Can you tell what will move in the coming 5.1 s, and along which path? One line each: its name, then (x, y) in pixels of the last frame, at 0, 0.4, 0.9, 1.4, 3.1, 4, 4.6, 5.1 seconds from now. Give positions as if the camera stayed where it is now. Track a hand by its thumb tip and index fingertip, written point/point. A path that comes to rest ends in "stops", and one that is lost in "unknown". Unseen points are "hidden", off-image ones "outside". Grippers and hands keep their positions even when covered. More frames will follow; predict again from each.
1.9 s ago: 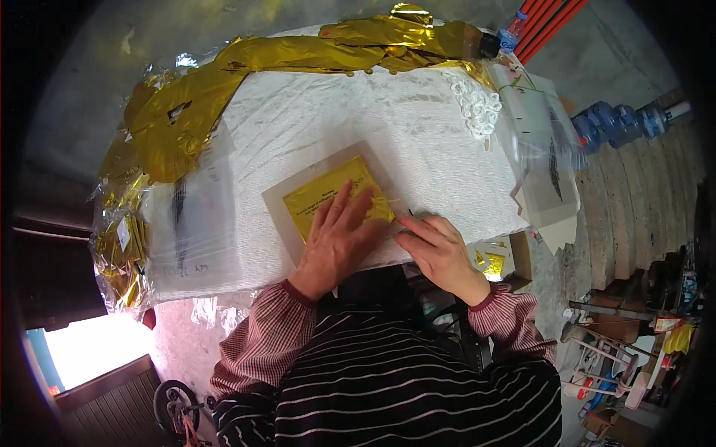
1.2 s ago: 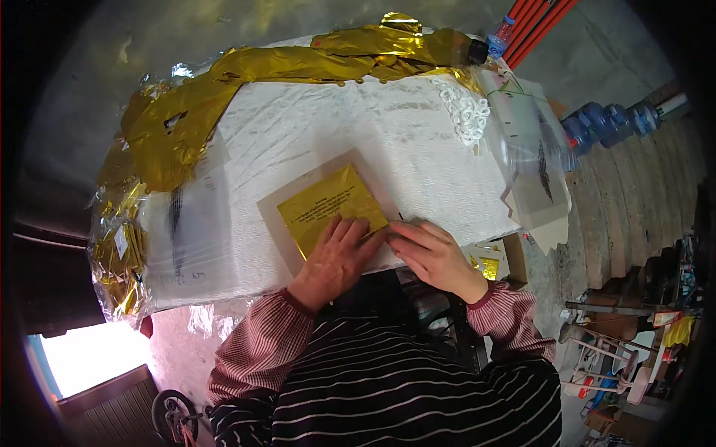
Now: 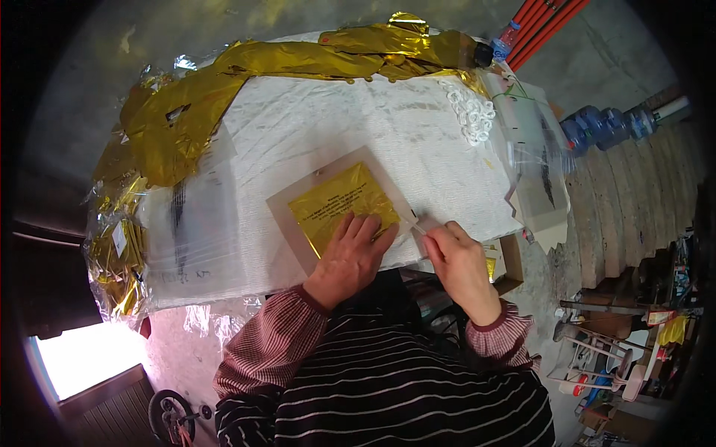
clear bag with folded gold balloons: (341, 209) (340, 209) (339, 208) (340, 208) (339, 209) (359, 251) (345, 197) (351, 195)
left hand: (377, 249)/(392, 226) (377, 250)/(393, 226) (377, 247)/(393, 224) (378, 249)/(393, 226) (366, 240)/(368, 230) (314, 302)/(309, 273) (277, 246)/(291, 232) (313, 234)/(313, 226)
right hand: (425, 244)/(428, 238) (414, 232)/(418, 227) (414, 229)/(420, 227) (407, 230)/(409, 215) (410, 223)/(416, 202) (426, 252)/(421, 243) (420, 227)/(439, 185) (398, 207)/(395, 194)

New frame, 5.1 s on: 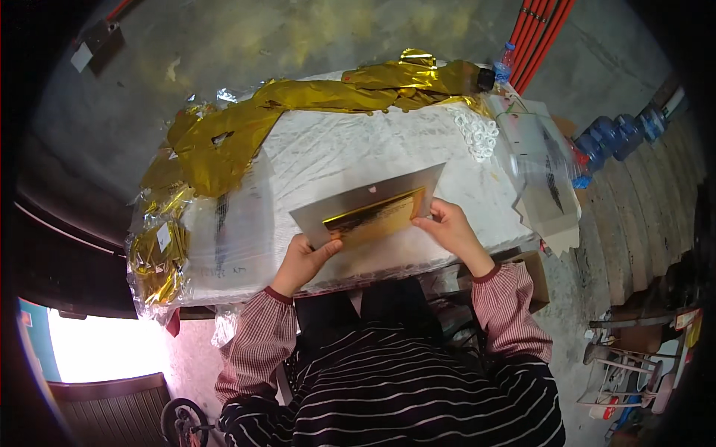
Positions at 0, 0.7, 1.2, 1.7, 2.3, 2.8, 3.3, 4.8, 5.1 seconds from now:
clear bag with folded gold balloons: (373, 212) (416, 272) (427, 294) (400, 285) (357, 187) (491, 253) (579, 249) (502, 298) (502, 298)
left hand: (339, 243)/(340, 238) (381, 288)/(377, 300) (392, 311)/(381, 321) (362, 306)/(362, 315) (340, 228)/(343, 225) (444, 295)/(449, 283) (495, 309)/(502, 289) (347, 306)/(356, 297) (297, 281)/(306, 270)
right hand: (416, 224)/(412, 213) (447, 227)/(445, 214) (459, 248)/(463, 245) (499, 265)/(496, 261) (464, 296)/(465, 273) (506, 286)/(504, 274) (572, 285)/(568, 278) (522, 295)/(515, 301) (469, 228)/(459, 230)

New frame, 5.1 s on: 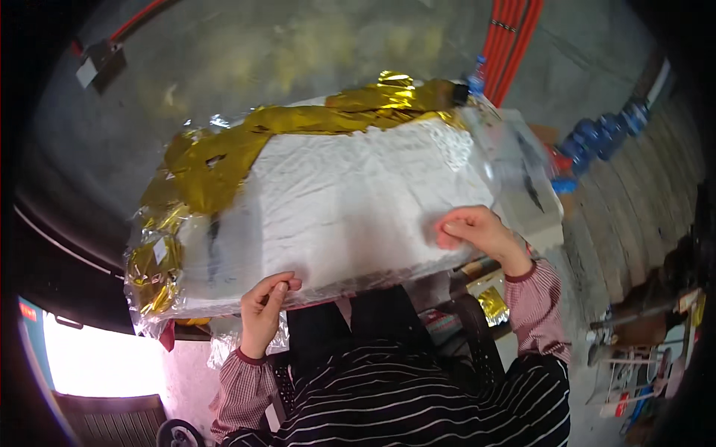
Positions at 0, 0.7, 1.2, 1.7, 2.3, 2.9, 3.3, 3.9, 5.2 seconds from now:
gold foil letter A balloon: (216, 162) (216, 162) (213, 158) (221, 156) (218, 162) (256, 100) (363, 105) (363, 169) (332, 209)
left hand: (282, 285)/(291, 276) (241, 252)/(242, 239) (224, 199)/(225, 187) (222, 173)/(222, 188) (203, 181)/(210, 190) (229, 189)/(212, 172) (233, 176)/(215, 171) (262, 161)/(255, 144) (318, 249)/(308, 207)
right hand: (445, 228)/(436, 231) (223, 197)/(220, 179) (224, 185)/(226, 182) (237, 159)/(233, 166) (219, 170)/(219, 172) (239, 85)/(233, 89) (475, 57)/(455, 43) (420, 118)/(416, 113) (373, 211)/(375, 183)

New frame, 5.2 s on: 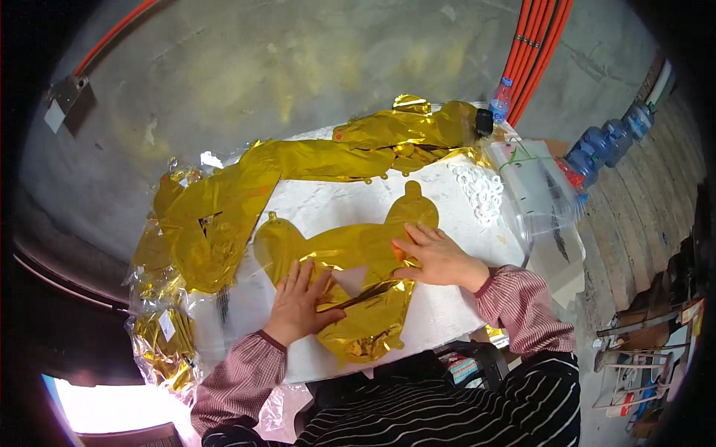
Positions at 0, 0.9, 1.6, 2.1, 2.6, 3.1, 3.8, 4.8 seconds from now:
long gold foil letter balloon: (324, 159) (306, 149) (313, 151) (307, 152) (309, 147) (312, 147) (312, 145) (318, 148)
left hand: (341, 318)/(326, 270) (320, 215)/(313, 196) (311, 181)/(310, 165) (306, 186)/(305, 175) (308, 177)/(313, 157) (319, 178)/(319, 164) (317, 170)/(311, 145) (333, 166)/(328, 159)
right hand: (400, 275)/(399, 238) (331, 164)/(331, 165) (334, 150)/(338, 153) (318, 174)/(319, 173) (323, 169)/(331, 168) (330, 153)/(337, 156) (326, 168)/(339, 171) (335, 145)/(340, 144)

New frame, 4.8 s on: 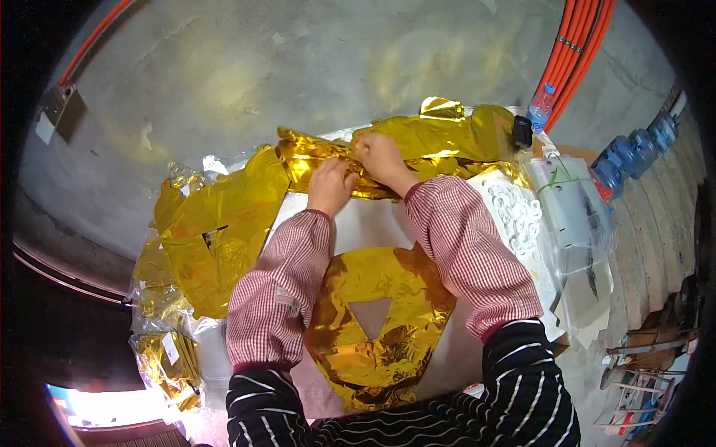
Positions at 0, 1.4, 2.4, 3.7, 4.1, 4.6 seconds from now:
long gold foil letter balloon: (336, 156) (317, 159) (367, 337) (385, 294) (394, 305) (392, 300)
left hand: (353, 175)/(347, 166) (361, 179)/(351, 158) (350, 361)/(356, 349) (338, 345)/(335, 325) (349, 383)/(345, 354) (342, 372)/(340, 342)
right hand: (355, 151)/(362, 150) (344, 175)/(338, 174) (393, 316)/(392, 295) (386, 296)/(379, 264) (397, 331)/(383, 297) (392, 321)/(376, 287)

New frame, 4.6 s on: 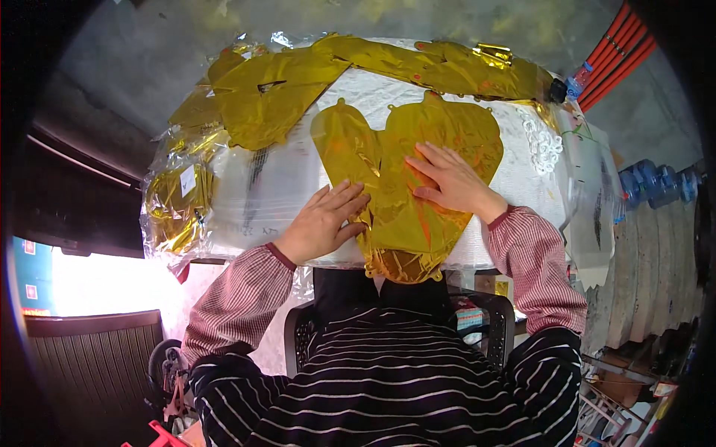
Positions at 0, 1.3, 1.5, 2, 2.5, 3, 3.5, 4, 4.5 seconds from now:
rounded gold foil letter balloon: hidden hidden hidden hidden (469, 84) (468, 85) (485, 53) (428, 166) (428, 171)
left hand: (358, 229)/(365, 196) (369, 228)/(370, 185) (369, 228)/(372, 187) (383, 193)/(384, 155) (379, 201)/(380, 162) (379, 201)/(379, 162) (380, 202)/(379, 163) (369, 201)/(373, 166) (372, 196)/(378, 158)

